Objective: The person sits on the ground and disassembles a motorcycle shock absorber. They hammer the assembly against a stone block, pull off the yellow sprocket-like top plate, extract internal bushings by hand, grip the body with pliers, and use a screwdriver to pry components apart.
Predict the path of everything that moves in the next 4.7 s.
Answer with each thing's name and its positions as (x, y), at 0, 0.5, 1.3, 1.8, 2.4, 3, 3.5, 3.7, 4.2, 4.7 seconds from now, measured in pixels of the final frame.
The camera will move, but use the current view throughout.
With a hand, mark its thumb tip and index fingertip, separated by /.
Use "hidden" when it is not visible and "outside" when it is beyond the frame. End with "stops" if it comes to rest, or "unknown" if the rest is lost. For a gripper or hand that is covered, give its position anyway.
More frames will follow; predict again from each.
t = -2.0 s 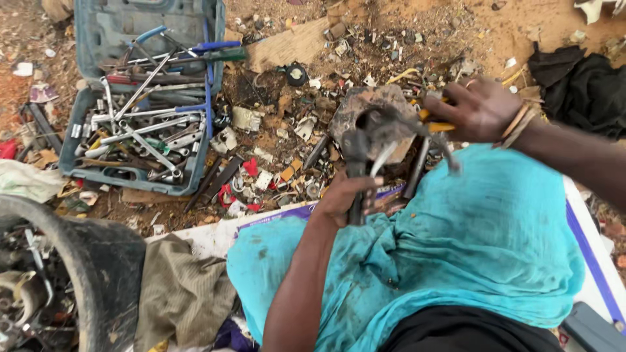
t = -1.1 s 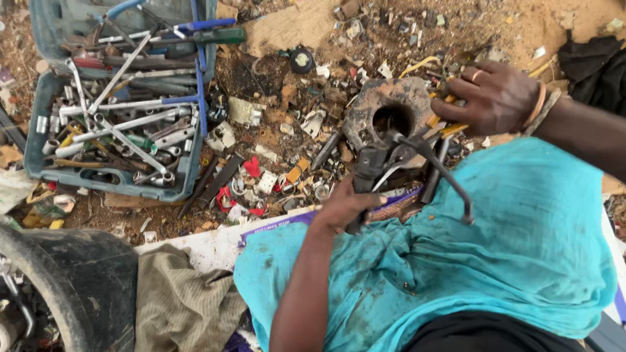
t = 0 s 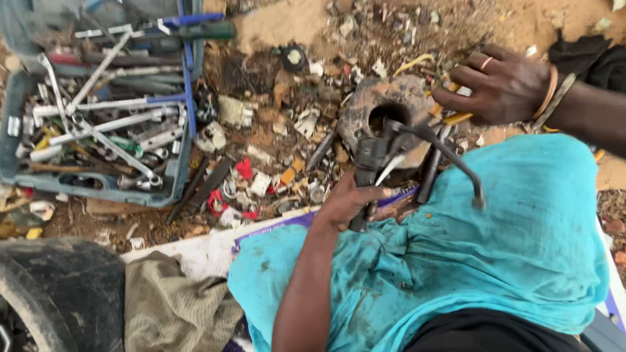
black handlebar grip assembly with lever and bent rod: (372, 156) (367, 150) (377, 157) (370, 156) (374, 161) (365, 159) (367, 165) (355, 155) (353, 163) (353, 160)
yellow-handled pliers: (432, 119) (427, 176) (402, 163) (394, 162) (441, 134) (404, 160) (433, 130) (427, 128) (415, 151) (412, 152)
left hand: (386, 194)/(380, 177) (384, 179)/(373, 164) (393, 169)/(370, 148) (389, 169)/(365, 150) (393, 198)/(385, 180) (396, 181)/(390, 168) (378, 201)/(372, 176) (383, 188)/(374, 171) stops
right hand: (461, 113)/(442, 93) (430, 192)/(421, 191) (394, 186)/(406, 152) (391, 187)/(398, 160) (464, 138)/(444, 115) (408, 173)/(414, 142) (464, 131)/(433, 106) (437, 135)/(420, 99) (423, 158)/(414, 129) (417, 156)/(417, 128)

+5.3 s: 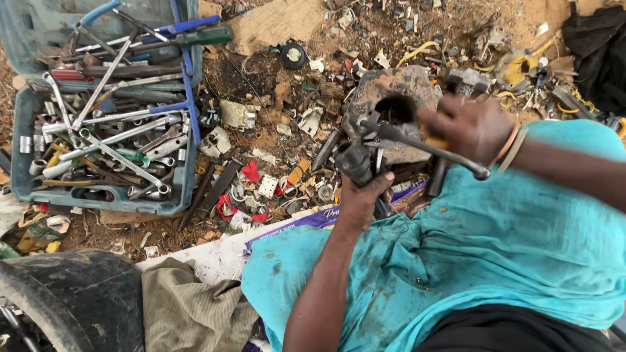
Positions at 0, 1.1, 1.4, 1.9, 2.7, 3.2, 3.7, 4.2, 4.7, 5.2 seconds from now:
black handlebar grip assembly with lever and bent rod: (358, 162) (356, 160) (351, 151) (353, 160) (353, 155) (349, 157) (362, 156) (366, 157) (359, 163) (372, 153)
yellow-handled pliers: (423, 139) (424, 122) (418, 118) (403, 153) (415, 145) (413, 124) (397, 158) (425, 111) (427, 135) (406, 156)
left hand: (392, 178)/(382, 167) (377, 188)/(370, 175) (383, 179)/(373, 163) (386, 175)/(379, 170) (385, 176)/(375, 164) (374, 186)/(369, 174) (394, 171)/(389, 163) (382, 185)/(372, 168) (378, 187)/(366, 171) (398, 167)/(387, 151)
right hand: (429, 139)/(415, 114) (440, 127)/(407, 108) (425, 117)/(411, 103) (411, 167)/(406, 133) (413, 141)/(411, 118) (430, 130)/(420, 108) (409, 173)/(412, 142) (448, 94)/(436, 89) (438, 144)/(422, 116) (404, 167)/(408, 138)

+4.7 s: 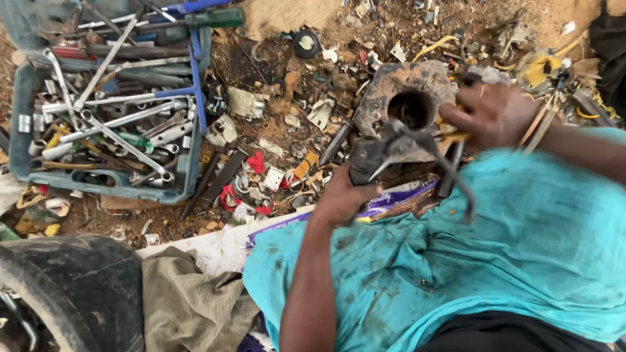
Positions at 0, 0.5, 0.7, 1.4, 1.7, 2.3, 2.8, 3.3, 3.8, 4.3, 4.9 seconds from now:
black handlebar grip assembly with lever and bent rod: (368, 158) (382, 149) (377, 160) (366, 141) (363, 140) (383, 142) (365, 136) (358, 137) (368, 142) (370, 151) (363, 142)
yellow-handled pliers: (440, 133) (416, 153) (447, 125) (456, 108) (454, 171) (466, 136) (486, 118) (420, 146) (452, 197) (454, 164) (470, 147)
left hand: (386, 184)/(375, 167) (408, 165)/(398, 147) (380, 186)/(377, 169) (381, 167)/(371, 153) (380, 162)/(370, 149) (403, 165)/(381, 130) (381, 153)/(370, 134) (374, 155)/(366, 135) (393, 162)/(370, 123) (393, 172)/(377, 131) (388, 163)/(371, 126)
right hand: (450, 142)/(436, 113) (414, 164)/(420, 134) (459, 143)/(436, 116) (470, 130)/(465, 109) (450, 174)/(444, 167) (451, 164)/(454, 143) (472, 129)/(466, 125) (409, 168)/(410, 152) (471, 217)/(450, 189) (471, 178)/(448, 152) (486, 169)/(468, 144)

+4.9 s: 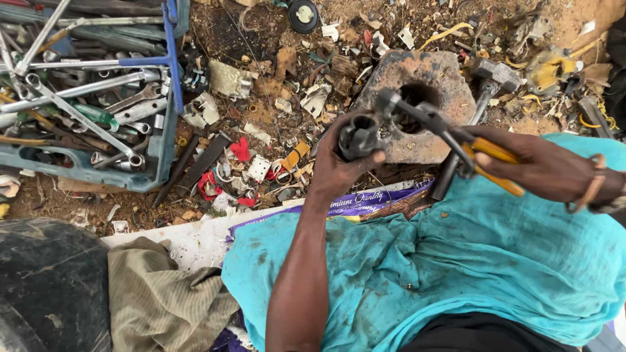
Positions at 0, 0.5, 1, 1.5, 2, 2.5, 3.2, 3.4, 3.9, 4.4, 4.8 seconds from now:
black handlebar grip assembly with lever and bent rod: (360, 135) (347, 121) (342, 113) (345, 120) (333, 118) (329, 115) (351, 116) (334, 123) (331, 135) (342, 135) (342, 135)
yellow-handled pliers: (469, 147) (487, 112) (538, 74) stops
metal hammer: (479, 111) (479, 111) (481, 133) (485, 135) (527, 155) (506, 146) (507, 138) (502, 136) stops
left hand: (385, 160)/(369, 117) (366, 129)/(351, 125) (362, 137)/(344, 127) (357, 140)/(342, 125) (341, 130)/(334, 139) (319, 159)/(314, 104) (373, 133)/(358, 109) (355, 139)/(320, 112) (333, 182)/(358, 146) (348, 211)/(371, 161) (318, 182)/(320, 166)
right hand: (483, 171)/(467, 143) (479, 142)/(496, 103) (451, 123)/(461, 117) (443, 131)/(467, 117) (503, 101)/(477, 109) (494, 114)/(472, 105) (479, 116)/(463, 126) (469, 123)/(462, 132) (464, 126)/(462, 133) (461, 129)/(458, 133) (455, 128)/(453, 132)

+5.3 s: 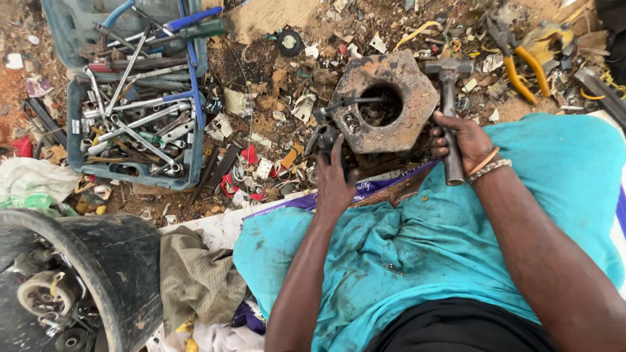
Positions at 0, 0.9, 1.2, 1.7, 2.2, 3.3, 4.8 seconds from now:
black handlebar grip assembly with lever and bent rod: (328, 135) (306, 122) (312, 108) (308, 136) (348, 153) (354, 153) (336, 149)
metal hammer: (450, 121) (453, 122) (453, 122) (459, 122) (437, 133) (419, 147) (431, 127)
left hand: (351, 172)/(339, 135) (332, 131)/(296, 114) (321, 112)/(298, 98) (322, 122)/(320, 121) (377, 153)/(359, 148) (367, 162)/(367, 156) (349, 150)/(341, 140)
right hand: (438, 115)/(440, 120) (440, 118)/(443, 125) (440, 120)/(443, 126) (447, 120)/(449, 129) (428, 181)/(447, 148) (420, 195)/(437, 160) (429, 171)/(442, 156)

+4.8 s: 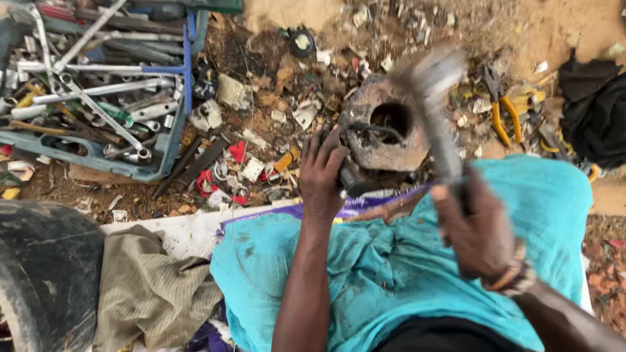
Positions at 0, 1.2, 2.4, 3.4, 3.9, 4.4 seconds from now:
black handlebar grip assembly with lever and bent rod: (339, 159) (344, 163) (292, 169) (331, 140) (374, 92) (378, 131)
metal hammer: (444, 152) (523, 130) (450, 214) stops
left hand: (350, 163)/(347, 152) (346, 170)/(348, 157) (310, 150)/(300, 153) (341, 134)/(322, 125) (295, 154)/(295, 133) (330, 119)/(322, 109)
right hand: (438, 194)/(446, 181) (455, 187)/(467, 178) (450, 195)/(453, 183) (377, 135)/(388, 138) (450, 86)/(453, 71) (433, 131)/(432, 116)

